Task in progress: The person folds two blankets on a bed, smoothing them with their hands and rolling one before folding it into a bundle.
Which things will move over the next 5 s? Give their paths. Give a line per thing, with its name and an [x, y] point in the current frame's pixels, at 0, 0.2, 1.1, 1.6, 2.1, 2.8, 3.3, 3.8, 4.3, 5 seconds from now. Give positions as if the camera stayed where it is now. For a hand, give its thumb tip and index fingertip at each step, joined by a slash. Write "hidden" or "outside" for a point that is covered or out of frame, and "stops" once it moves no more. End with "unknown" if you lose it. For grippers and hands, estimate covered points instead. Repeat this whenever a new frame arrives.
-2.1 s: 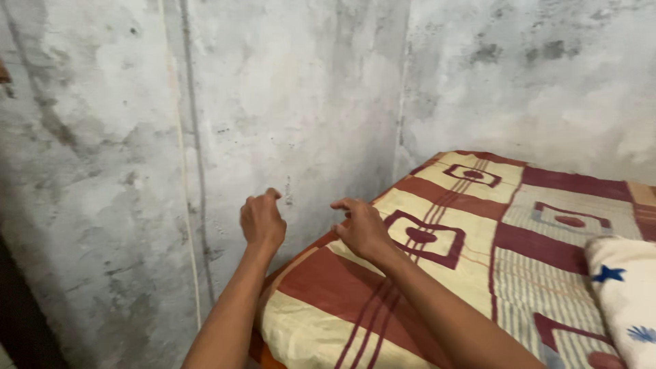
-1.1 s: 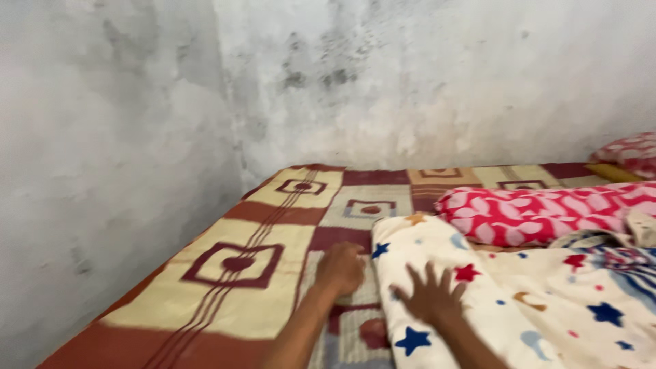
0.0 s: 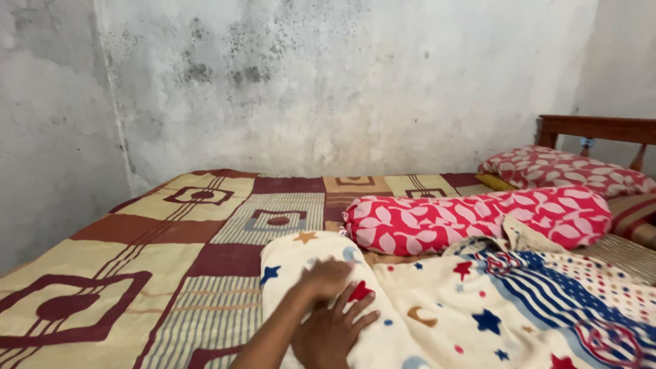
cream fleece blanket with stars, blue stripes and dots: [446, 307] [446, 307] [446, 307] [451, 348] [452, 348] [449, 343] [460, 328] [493, 338] [487, 324] [496, 336]
left hand: [355, 279]/[353, 268] [380, 316]/[354, 286] [314, 353]/[286, 330] [292, 342]/[255, 334] [288, 341]/[259, 343] [307, 277]/[306, 274] [413, 218]/[399, 217] [443, 271]/[418, 255] [402, 252]/[374, 263] [425, 287]/[393, 284]
right hand: [288, 294]/[336, 257] [289, 321]/[326, 286] outside outside outside outside outside/[510, 363] outside/[631, 355] outside outside

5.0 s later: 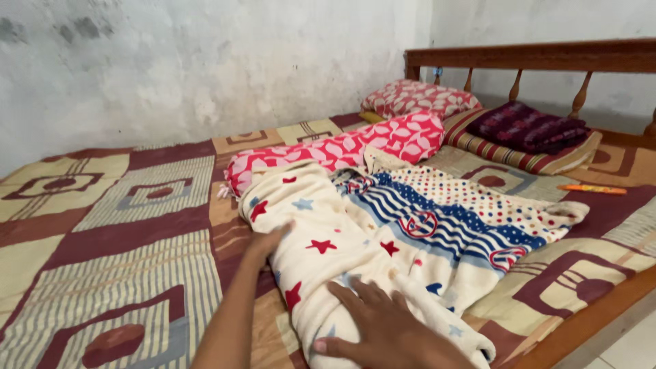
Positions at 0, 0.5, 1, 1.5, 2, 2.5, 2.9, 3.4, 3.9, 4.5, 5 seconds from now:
cream fleece blanket with stars, blue stripes and dots: [374, 246] [362, 244] [232, 278] [198, 302] [206, 312] [219, 311] [226, 276] [217, 269] [197, 247] [208, 231] [215, 236]
left hand: [291, 222]/[272, 227] [258, 204]/[243, 200] [94, 254]/[85, 258] [161, 256]/[123, 235] [240, 313]/[207, 324] [207, 252]/[201, 243] [115, 215]/[81, 223] [116, 228]/[79, 240] [76, 209]/[14, 206] [154, 205]/[137, 196] [192, 237]/[172, 220]
right hand: [325, 351]/[333, 291] [307, 335]/[322, 282] [146, 340]/[162, 294] [216, 367]/[197, 353] outside [263, 318]/[266, 303] [263, 297]/[269, 266] [244, 231]/[250, 233] [210, 205]/[214, 188] [191, 188]/[196, 177] [250, 186]/[257, 179]

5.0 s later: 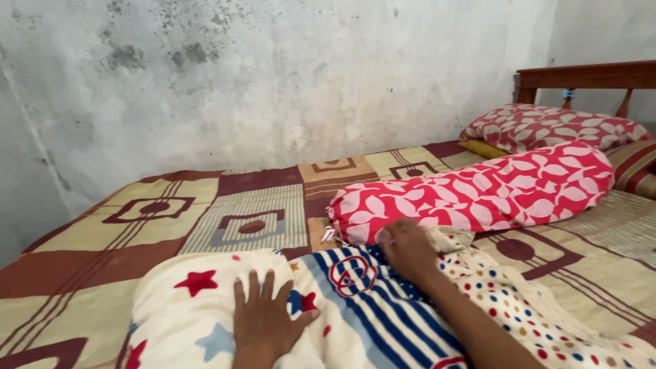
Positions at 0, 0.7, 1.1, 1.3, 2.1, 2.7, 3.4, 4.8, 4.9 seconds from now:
cream fleece blanket with stars, blue stripes and dots: [343, 313] [351, 310] [345, 310] [344, 309] [392, 359] outside outside outside outside
left hand: [316, 312]/[287, 281] [318, 300]/[312, 266] [340, 315]/[317, 281] [337, 317]/[314, 283] [416, 348]/[381, 321] outside outside outside outside
right hand: [379, 241]/[386, 231] [412, 225]/[418, 209] [391, 256]/[393, 233] [435, 240]/[444, 216] [588, 343]/[612, 310] outside outside outside outside

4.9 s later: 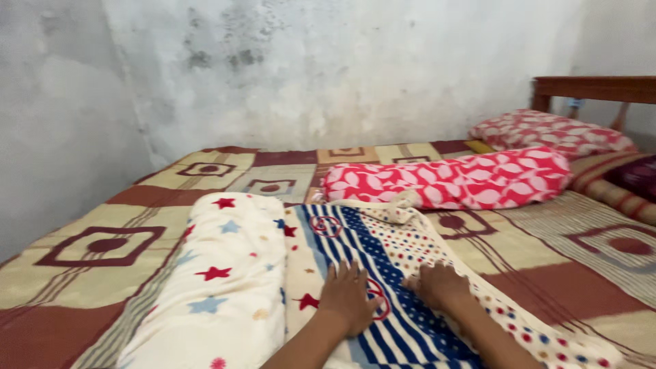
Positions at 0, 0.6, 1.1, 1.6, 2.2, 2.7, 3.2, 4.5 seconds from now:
cream fleece blanket with stars, blue stripes and dots: [308, 282] [309, 292] [307, 289] [304, 291] [295, 297] [290, 301] [309, 292] [374, 276]
left hand: [387, 304]/[364, 278] [332, 289]/[313, 278] [262, 267]/[249, 259] [216, 273]/[204, 257] [176, 270]/[169, 296] [182, 275]/[199, 278] [243, 216]/[247, 221] [332, 249]/[316, 236]
right hand: [402, 294]/[420, 284] [387, 295]/[393, 274] [291, 241]/[297, 224] [219, 294]/[241, 271] [253, 261]/[287, 232] [230, 277]/[265, 255] [260, 250]/[269, 244] [387, 273]/[413, 258]

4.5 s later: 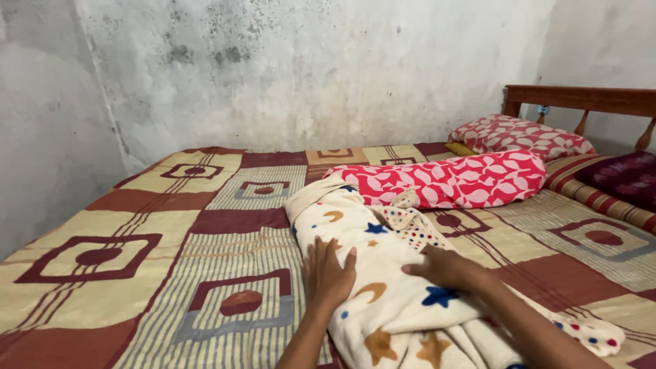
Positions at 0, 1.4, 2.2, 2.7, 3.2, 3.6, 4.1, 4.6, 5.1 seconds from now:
cream fleece blanket with stars, blue stripes and dots: [390, 277] [376, 243] [352, 252] [370, 243] [392, 279] [392, 279] [398, 291] [395, 289] [394, 286]
left hand: [353, 252]/[332, 239] [319, 182]/[303, 175] [322, 181]/[321, 183] [350, 196]/[338, 183] [348, 249]/[335, 234] [342, 283]/[329, 266] [354, 287]/[329, 265] [328, 278]/[300, 274] [353, 283]/[308, 275]
right hand: [406, 273]/[426, 258] [340, 280]/[346, 253] [340, 280]/[350, 254] [341, 279]/[352, 253] [337, 284]/[349, 253] [341, 292]/[351, 262] [416, 311]/[426, 284] [347, 288]/[361, 251] [366, 352]/[361, 311]

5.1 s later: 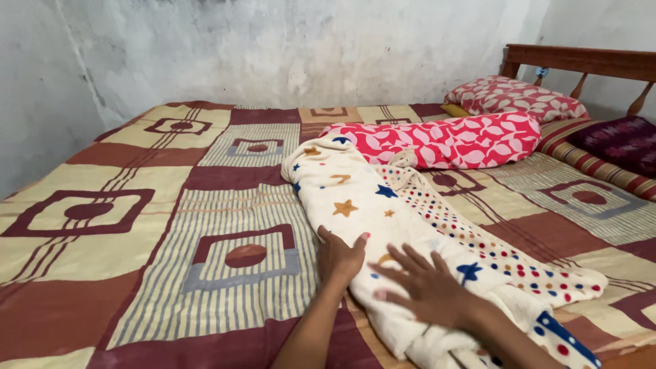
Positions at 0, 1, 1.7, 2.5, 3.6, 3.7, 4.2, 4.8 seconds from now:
cream fleece blanket with stars, blue stripes and dots: [400, 241] [403, 237] [405, 238] [396, 233] [372, 229] [357, 225] [350, 213] [399, 244]
left hand: [365, 236]/[318, 229] [392, 250]/[327, 224] [381, 244]/[325, 228] [366, 235]/[314, 225] [295, 182]/[293, 187] [277, 168]/[272, 172] [277, 137]/[259, 137] [348, 164]/[327, 156]
right hand: [382, 297]/[374, 261] [449, 292]/[449, 259] [395, 336]/[403, 281] [413, 311]/[400, 270] [403, 300]/[396, 267] [405, 297]/[398, 264] [469, 254]/[456, 240] [396, 229]/[403, 192]

